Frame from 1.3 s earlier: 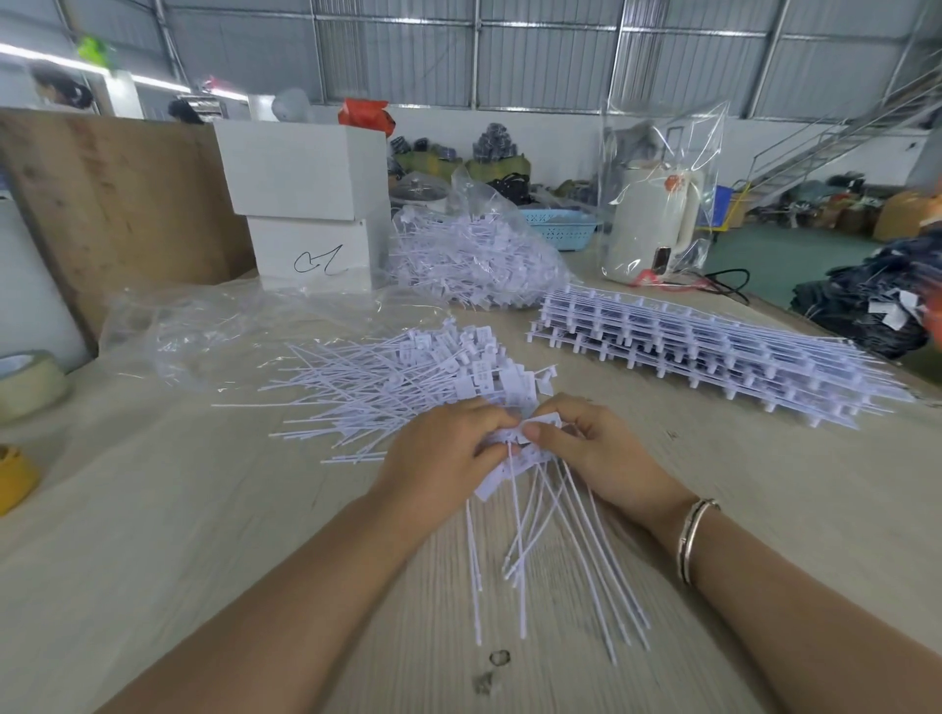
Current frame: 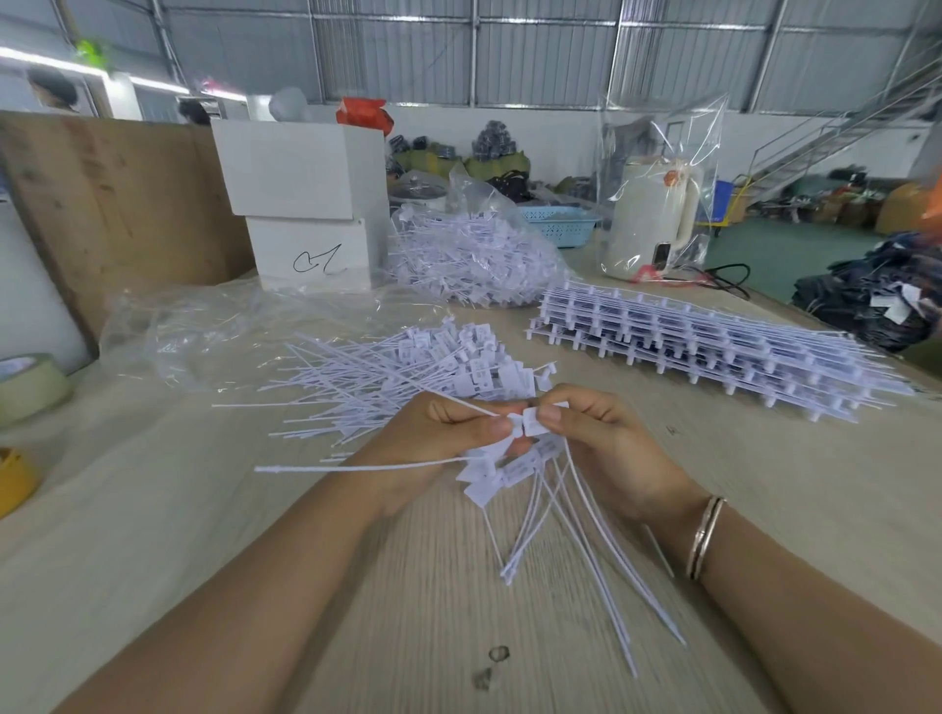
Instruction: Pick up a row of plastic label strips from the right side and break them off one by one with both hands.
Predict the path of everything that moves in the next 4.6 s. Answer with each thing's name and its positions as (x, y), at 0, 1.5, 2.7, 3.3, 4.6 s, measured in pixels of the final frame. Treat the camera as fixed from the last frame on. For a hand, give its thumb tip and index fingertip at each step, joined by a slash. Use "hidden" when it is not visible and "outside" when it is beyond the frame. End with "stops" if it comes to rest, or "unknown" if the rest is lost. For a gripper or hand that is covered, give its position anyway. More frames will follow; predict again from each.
small bunch of white plastic label ties: (518, 445) (531, 446) (529, 452) (520, 458) (485, 515)
left hand: (510, 424)/(530, 407) (504, 433)/(509, 418) (509, 412)/(515, 431) (480, 437)/(508, 427) (535, 488)/(486, 458)
right hand: (535, 410)/(526, 420) (520, 410)/(536, 438) (535, 420)/(536, 441) (536, 392)/(550, 377) (549, 495)/(526, 498)

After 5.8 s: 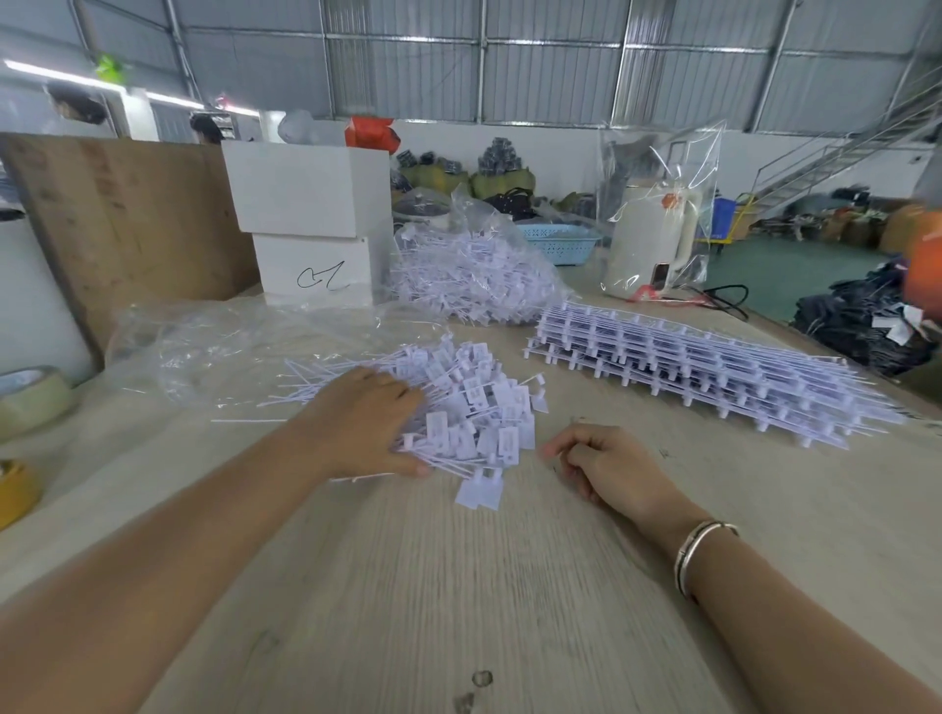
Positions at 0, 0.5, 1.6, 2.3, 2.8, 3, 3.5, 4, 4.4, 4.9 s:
row of white plastic label ties: hidden hidden hidden hidden (636, 374) (625, 374) (618, 401) (423, 441) (404, 469) (376, 492)
left hand: (437, 468)/(429, 389) (415, 468)/(385, 432) (578, 458)/(578, 410) (603, 446)/(620, 431) (621, 354)/(634, 351) (605, 367)/(624, 369) (579, 376)/(601, 391) (490, 351)/(476, 406) (491, 433)/(437, 466) (504, 439)/(495, 442)
right hand: (578, 452)/(545, 459) (573, 454)/(540, 463) (582, 428)/(565, 423) (640, 341)/(627, 330) (629, 348)/(619, 347) (635, 338)/(632, 345) (623, 356)/(616, 357) (637, 331)/(613, 347) (615, 355)/(600, 368) (527, 432)/(545, 458)

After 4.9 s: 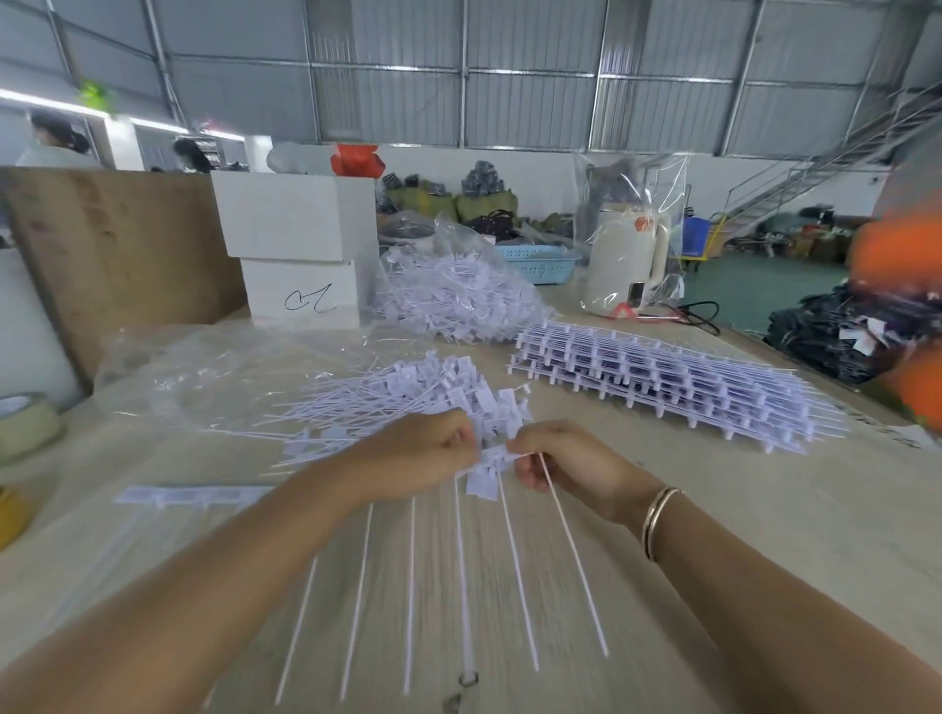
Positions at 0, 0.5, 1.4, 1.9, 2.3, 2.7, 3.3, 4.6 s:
row of white plastic label ties: (361, 508) (324, 511) (326, 515) (299, 516) (308, 512) (318, 512) (323, 508) (294, 508)
left hand: (482, 453)/(474, 456) (478, 485)/(489, 452) (489, 468)/(487, 483) (476, 471)/(470, 453) (489, 491)/(478, 481) (476, 486)/(484, 474) (479, 478)/(473, 468) (467, 479)/(467, 477)
right hand: (505, 447)/(521, 470) (507, 459)/(515, 482) (496, 459)/(490, 479) (487, 496)/(494, 492) (476, 449)/(480, 480) (477, 462)/(501, 494) (469, 475)/(486, 493) (502, 446)/(496, 468)

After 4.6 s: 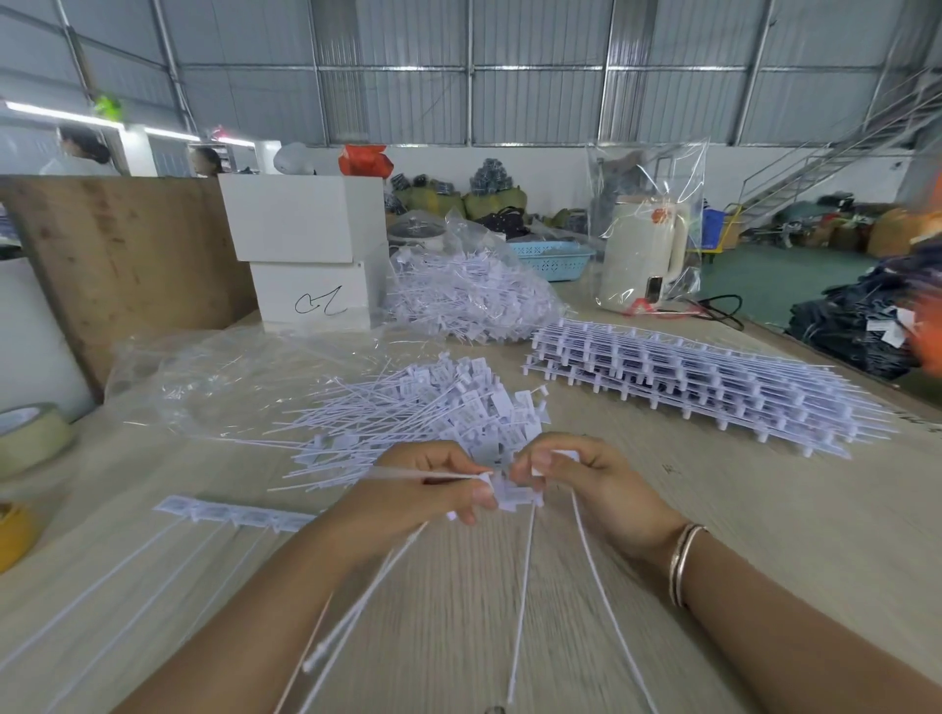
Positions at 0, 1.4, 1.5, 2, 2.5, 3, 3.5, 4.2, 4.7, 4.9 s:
row of white plastic label ties: (306, 524) (341, 520) (341, 521) (338, 527) (334, 528) (320, 525) (340, 508) (360, 505) stops
left hand: (488, 491)/(488, 489) (494, 491)/(483, 481) (491, 493)/(482, 487) (488, 503)/(486, 498) (489, 510)/(491, 505) (476, 501)/(474, 493) (487, 481)/(482, 474) (485, 482)/(486, 456) (491, 475)/(475, 504) (497, 488)/(482, 512)
right hand: (524, 455)/(518, 479) (489, 480)/(508, 510) (486, 487)/(505, 505) (489, 492)/(492, 489) (488, 494)/(489, 493) (540, 432)/(546, 448) (497, 462)/(479, 460) (515, 451)/(519, 470) (488, 483)/(499, 496) (491, 485)/(501, 510)

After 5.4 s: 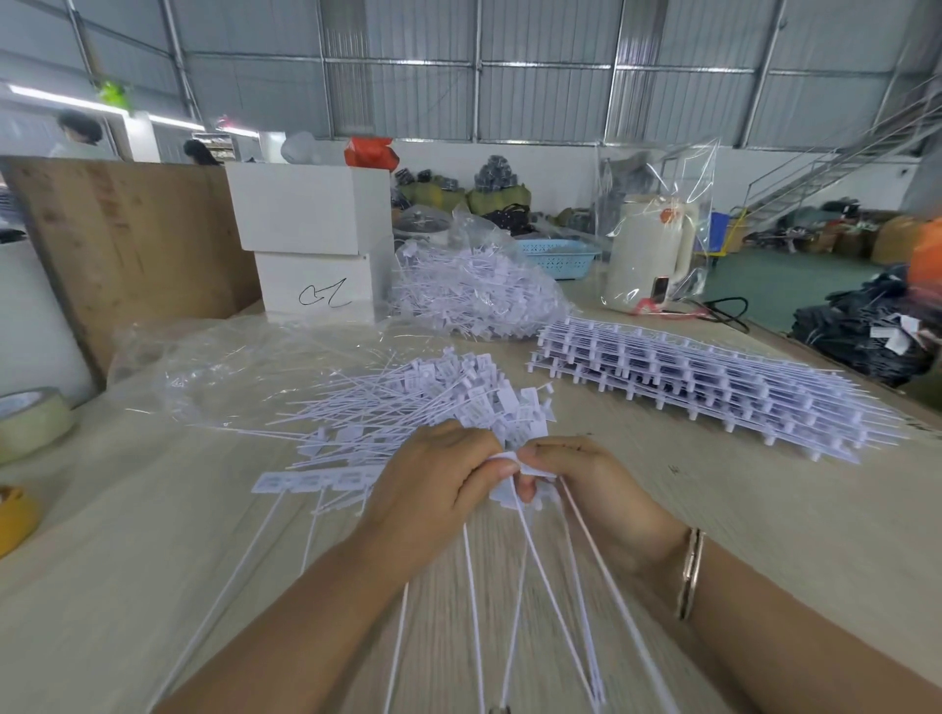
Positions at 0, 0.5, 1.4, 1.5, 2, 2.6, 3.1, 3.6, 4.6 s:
row of white plastic label ties: (375, 480) (378, 491) (384, 495) (401, 486) (416, 484) (415, 487) (402, 486) (400, 487) (444, 490)
left hand: (507, 449)/(486, 472) (501, 433)/(502, 465) (496, 467)/(496, 450) (480, 459)/(481, 470) (492, 486)/(493, 463) (509, 488)/(505, 477) (498, 472)/(489, 465) (499, 475)/(495, 419) (500, 477)/(491, 470)
right hand: (513, 454)/(528, 492) (515, 430)/(515, 462) (503, 460)/(506, 480) (514, 453)/(519, 473) (504, 474)/(514, 500) (500, 472)/(506, 496) (535, 437)/(518, 447) (507, 460)/(506, 450) (497, 477)/(502, 489)

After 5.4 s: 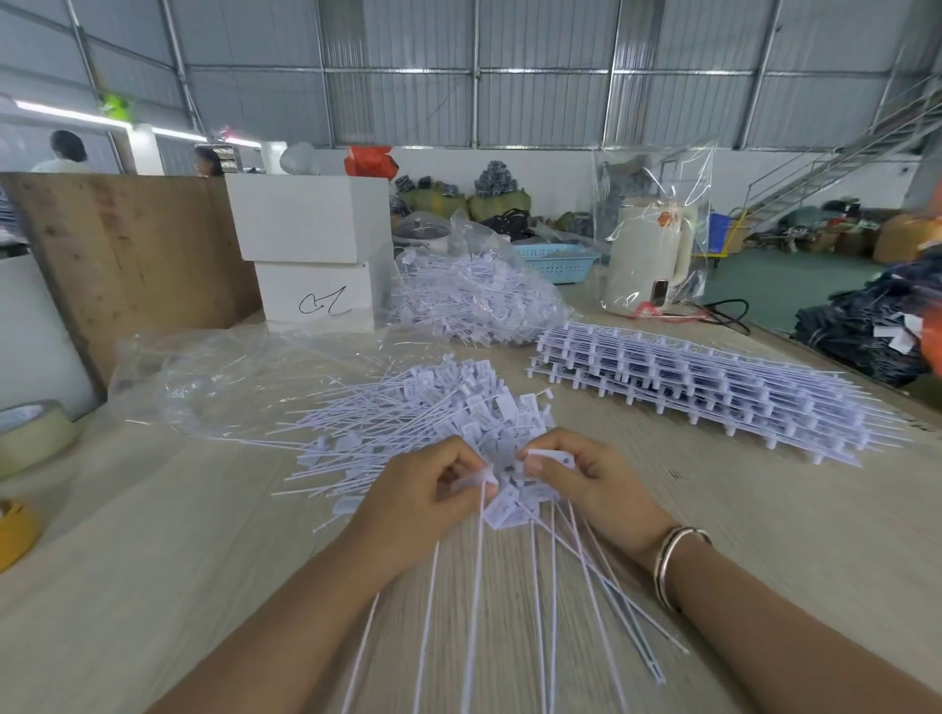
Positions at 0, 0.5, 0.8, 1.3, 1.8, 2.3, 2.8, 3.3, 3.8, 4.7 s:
row of white plastic label ties: (419, 493) (430, 494) (459, 499) (475, 497) (472, 487) (463, 496) (448, 483) (468, 498) (476, 498) (490, 490)
left hand: (492, 488)/(488, 483) (497, 488)/(485, 475) (518, 504)/(501, 481) (505, 502)/(503, 484) (490, 490)/(489, 478) (503, 497)/(503, 492) (497, 465)/(494, 469) (499, 501)/(505, 489) (504, 503)/(516, 452) (499, 498)/(508, 476)
right hand: (526, 459)/(518, 463) (507, 457)/(504, 462) (500, 487)/(507, 514) (503, 478)/(511, 508) (496, 485)/(502, 501) (505, 481)/(503, 497) (519, 459)/(502, 465) (510, 467)/(507, 470) (486, 485)/(492, 513) (503, 479)/(509, 502)

